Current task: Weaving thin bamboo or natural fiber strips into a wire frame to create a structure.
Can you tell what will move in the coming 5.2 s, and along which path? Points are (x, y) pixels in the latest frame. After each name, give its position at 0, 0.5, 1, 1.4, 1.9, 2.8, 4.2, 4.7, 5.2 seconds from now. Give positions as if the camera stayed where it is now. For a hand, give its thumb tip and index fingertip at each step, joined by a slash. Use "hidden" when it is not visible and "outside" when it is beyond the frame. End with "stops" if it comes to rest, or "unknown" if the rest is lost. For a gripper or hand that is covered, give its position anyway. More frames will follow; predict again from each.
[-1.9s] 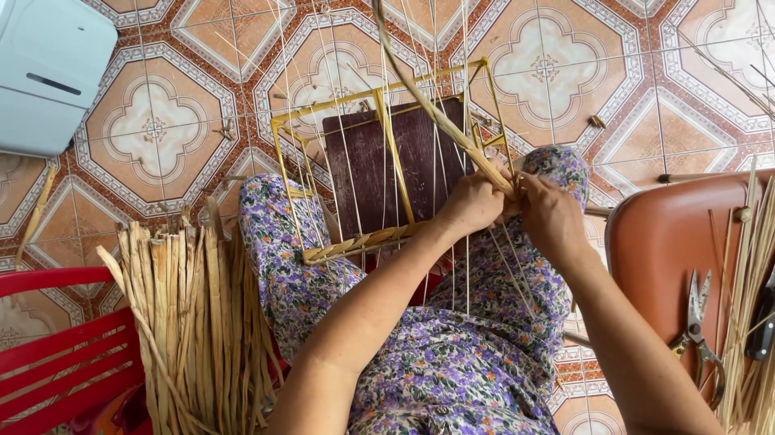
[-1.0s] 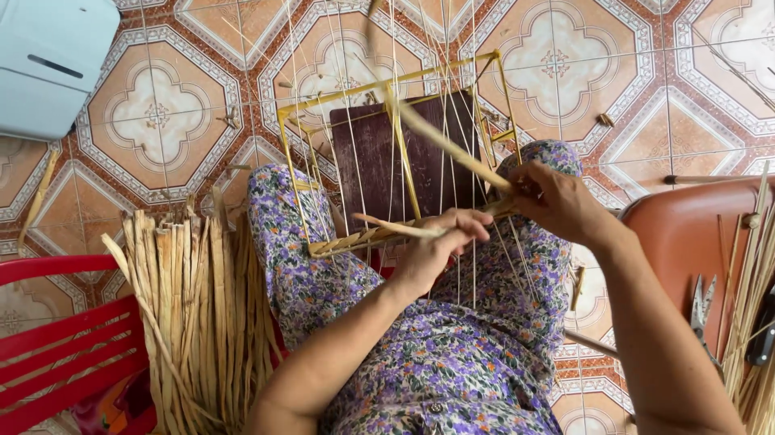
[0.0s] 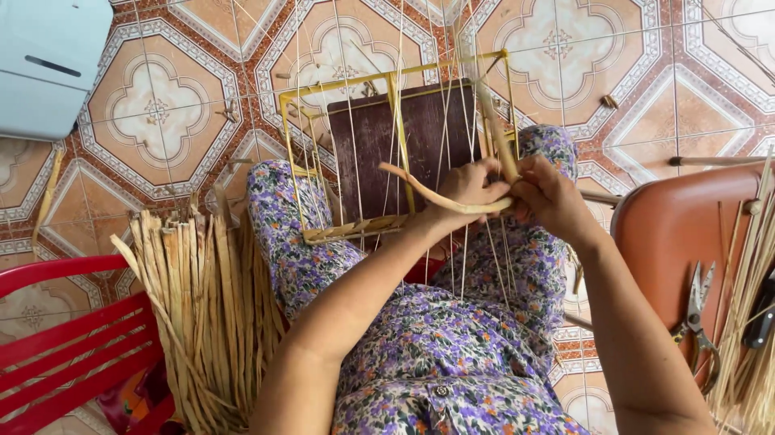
long dried fiber strip: (488, 109) (374, 143) (353, 215) (344, 225) (346, 205) (317, 249) (308, 146) (501, 92) (322, 228)
short dried fiber strip: (442, 199) (440, 235) (451, 234) (456, 233) (458, 258) (434, 117) (443, 211) (451, 217) (443, 237)
left hand: (510, 189)/(504, 182) (490, 186)/(486, 153) (465, 215)/(464, 191) (463, 213)/(464, 201) (523, 235)/(503, 193) (459, 187)/(471, 186) (432, 193)/(432, 190) (482, 165)/(485, 167) (436, 203)/(432, 183)
right hand: (518, 184)/(517, 177) (504, 187)/(505, 191) (549, 202)/(543, 203) (514, 246)/(520, 251) (528, 168)/(527, 154) (492, 183)/(494, 178) (478, 203)/(476, 188) (495, 182)/(494, 177) (477, 192)/(478, 182)

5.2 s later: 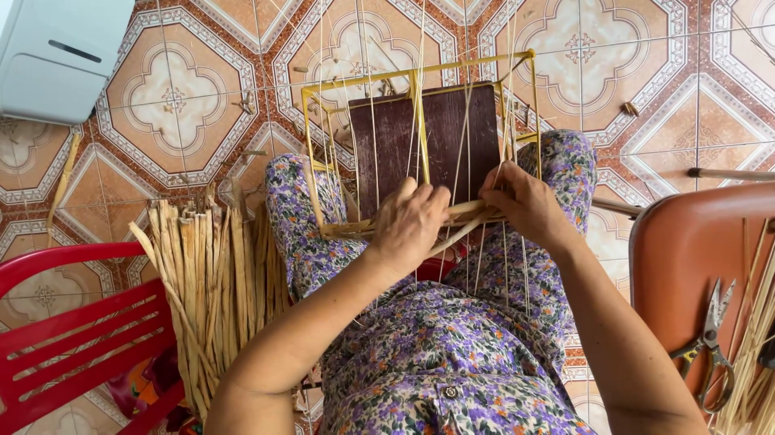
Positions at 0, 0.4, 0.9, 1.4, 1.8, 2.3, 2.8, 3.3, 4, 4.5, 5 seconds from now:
long dried fiber strip: (329, 226) (316, 232) (326, 227) (325, 252) (325, 261) (320, 171) (482, 94) (319, 233) (313, 229) (317, 231) (322, 263)
short dried fiber strip: (451, 239) (447, 196) (443, 142) (412, 173) (441, 228) (424, 222) (436, 244) (437, 259) (425, 204) (405, 209) (387, 214)
left hand: (444, 206)/(441, 185) (449, 221)/(460, 201) (470, 199)/(467, 197) (471, 193)/(466, 170) (418, 216)/(417, 203) (408, 211)/(412, 207) (467, 175)/(466, 177) (400, 223)/(402, 221) (414, 197)/(410, 195) (425, 185)/(417, 147) (398, 218)/(390, 211)
right hand: (486, 196)/(488, 186) (504, 174)/(509, 161) (482, 194)/(482, 188) (474, 198)/(472, 193) (473, 193)/(479, 188) (455, 221)/(452, 198) (481, 191)/(477, 187) (460, 204)/(458, 198) (442, 214)/(439, 203) (448, 195)/(452, 186) (447, 197)/(439, 184)

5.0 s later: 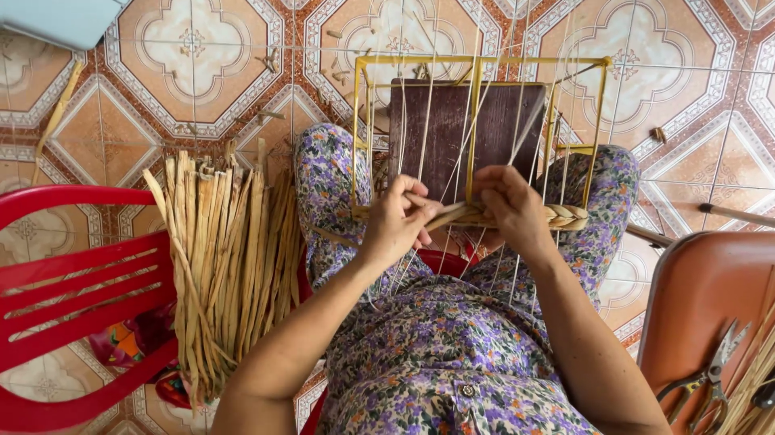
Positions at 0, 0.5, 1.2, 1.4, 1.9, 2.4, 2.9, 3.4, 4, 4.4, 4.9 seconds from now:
long dried fiber strip: (345, 242) (415, 226) (382, 230) (389, 230) hidden hidden hidden hidden (409, 150) (464, 98) (350, 212)
short dried fiber strip: (420, 202) (433, 205) (440, 203) (441, 204) hidden hidden hidden hidden hidden hidden hidden
long tapered dried fiber strip: hidden hidden (179, 189) outside (302, 266) (300, 251) (306, 237) (297, 231) (290, 238) (283, 269) (264, 302)
left hand: (431, 208)/(423, 199) (378, 244)/(379, 234) (168, 135)/(158, 132) outside/(4, 74) (473, 215)/(479, 208) (461, 201)/(456, 199) (466, 196)/(461, 199) (450, 231)/(460, 189) (457, 207)/(445, 209) (449, 163)/(458, 181) (435, 205)/(417, 191)
right hand: (484, 194)/(477, 180) (510, 199)/(503, 185) (526, 206)/(515, 198) (478, 227)/(470, 212) (495, 216)/(495, 204) (485, 203)/(487, 190) (488, 201)/(491, 188) (486, 199)/(486, 183) (463, 198)/(465, 189) (481, 195)/(478, 188) (467, 191)/(469, 183)

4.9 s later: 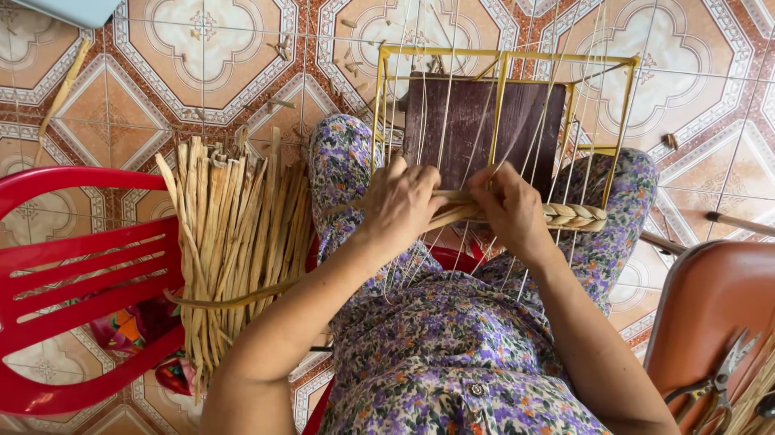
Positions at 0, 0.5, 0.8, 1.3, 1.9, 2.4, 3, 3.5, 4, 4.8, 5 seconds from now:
long dried fiber strip: (361, 204) (377, 219) (376, 232) (374, 254) (371, 284) (370, 295) (410, 186) (489, 113) hidden hidden hidden
long tapered dried fiber strip: (272, 291) (313, 252) (281, 159) (445, 64) (299, 228) (299, 238) (288, 204) (296, 201) (290, 239) (300, 108) (369, 92)
left hand: (447, 201)/(429, 186) (438, 209)/(442, 195) (426, 190)/(430, 192) (459, 177)/(470, 177) (445, 205)/(438, 170) (449, 222)/(433, 203) (398, 186)/(391, 177) (439, 156)/(441, 162) (397, 198)/(385, 194) (410, 184)/(394, 170) (411, 184)/(420, 194)
right hand: (480, 188)/(481, 180) (484, 185)/(489, 165) (450, 204)/(451, 194) (471, 189)/(474, 180) (460, 200)/(455, 187) (446, 183)/(449, 181) (434, 195)/(432, 190) (454, 182)/(452, 178) (440, 180)/(442, 175) (416, 186)/(423, 183) (430, 181)/(432, 177)

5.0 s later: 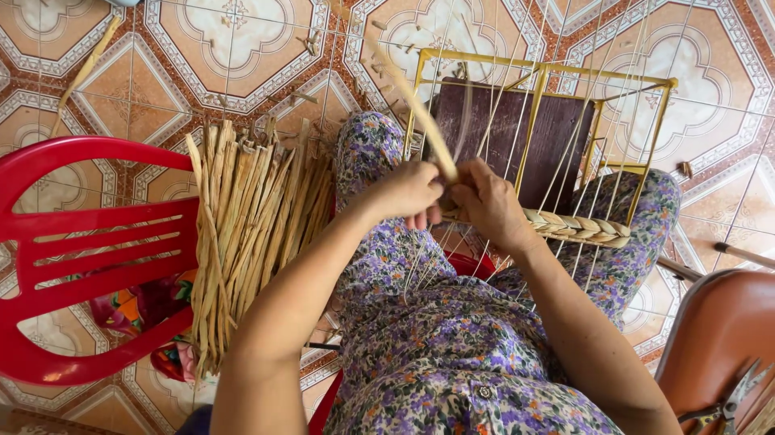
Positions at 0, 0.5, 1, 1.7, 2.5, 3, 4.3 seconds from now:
long dried fiber strip: hidden hidden hidden (415, 142) (400, 199) (379, 196) (382, 197)
long tapered dried fiber strip: (406, 91) (307, 130) (313, 216) (284, 212) (383, 219) (305, 246) (306, 246)
left hand: (438, 186)/(446, 196) (439, 186)/(423, 145) (409, 207)/(419, 191) (421, 180)/(412, 185) (383, 202)/(378, 204) (367, 248)/(382, 239) (301, 179)/(299, 167)
right hand: (457, 184)/(460, 180) (447, 189)/(442, 185) (448, 178)/(448, 174) (430, 186)/(432, 183) (424, 181)/(425, 180) (427, 192)/(418, 179) (423, 190)/(423, 186)

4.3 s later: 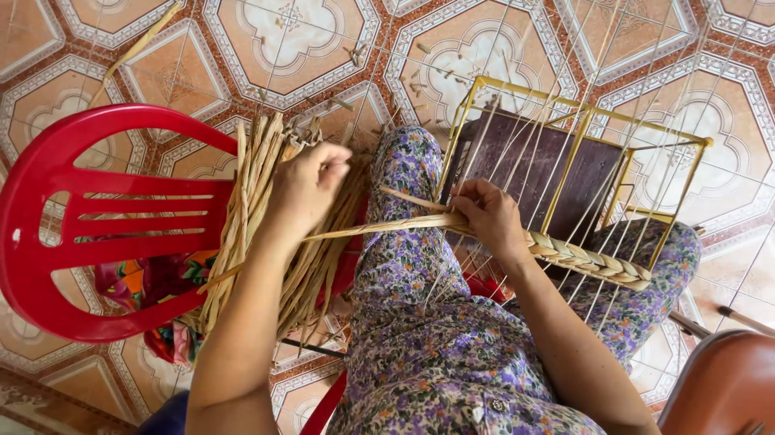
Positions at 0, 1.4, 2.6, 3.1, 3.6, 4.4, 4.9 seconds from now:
long tapered dried fiber strip: (333, 234) (336, 221) (326, 232) (306, 204) (325, 212) (453, 111) (497, 135)
tan dried fiber strip: hidden (326, 242) (301, 247) hidden hidden (351, 231) (323, 267)
left hand: (346, 167)/(346, 156) (455, 205)/(451, 200) (447, 238)/(446, 206) (421, 193)/(417, 198) (422, 194)/(425, 198) (438, 165)/(445, 157) (414, 175)/(417, 174)
right hand: (456, 199)/(456, 195) (470, 196)/(471, 197) (467, 186)/(467, 192) (435, 208)/(438, 196) (439, 206)/(445, 208) (456, 182)/(454, 185) (470, 182)/(459, 175)

